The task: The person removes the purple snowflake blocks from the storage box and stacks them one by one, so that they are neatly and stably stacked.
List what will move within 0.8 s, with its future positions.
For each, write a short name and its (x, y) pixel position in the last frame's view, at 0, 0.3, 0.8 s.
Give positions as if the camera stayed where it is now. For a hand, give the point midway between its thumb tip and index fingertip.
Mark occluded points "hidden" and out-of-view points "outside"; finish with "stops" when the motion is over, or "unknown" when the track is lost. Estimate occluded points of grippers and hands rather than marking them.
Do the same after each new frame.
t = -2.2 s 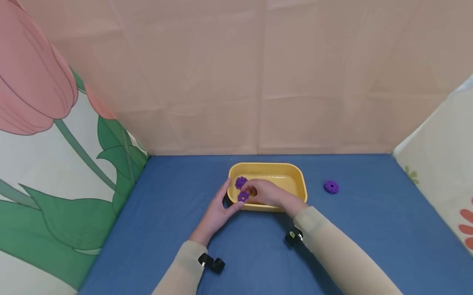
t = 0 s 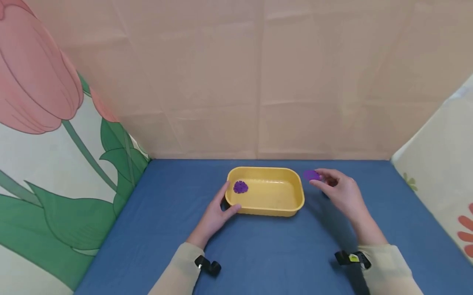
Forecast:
purple snowflake block: (312, 175) (321, 176) (331, 182)
right hand: (322, 177) (331, 177) (341, 183)

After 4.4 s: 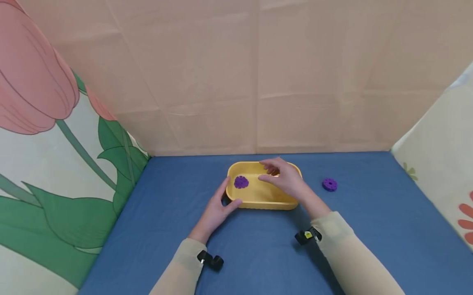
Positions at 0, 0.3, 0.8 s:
right hand: (268, 171) (258, 173) (250, 178)

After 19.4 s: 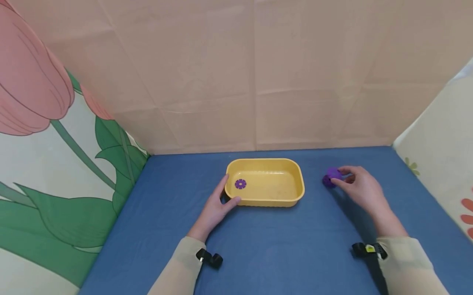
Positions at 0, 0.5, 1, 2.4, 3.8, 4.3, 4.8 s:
right hand: (344, 175) (342, 179) (342, 179) (341, 180) (291, 163) (267, 169) (256, 171)

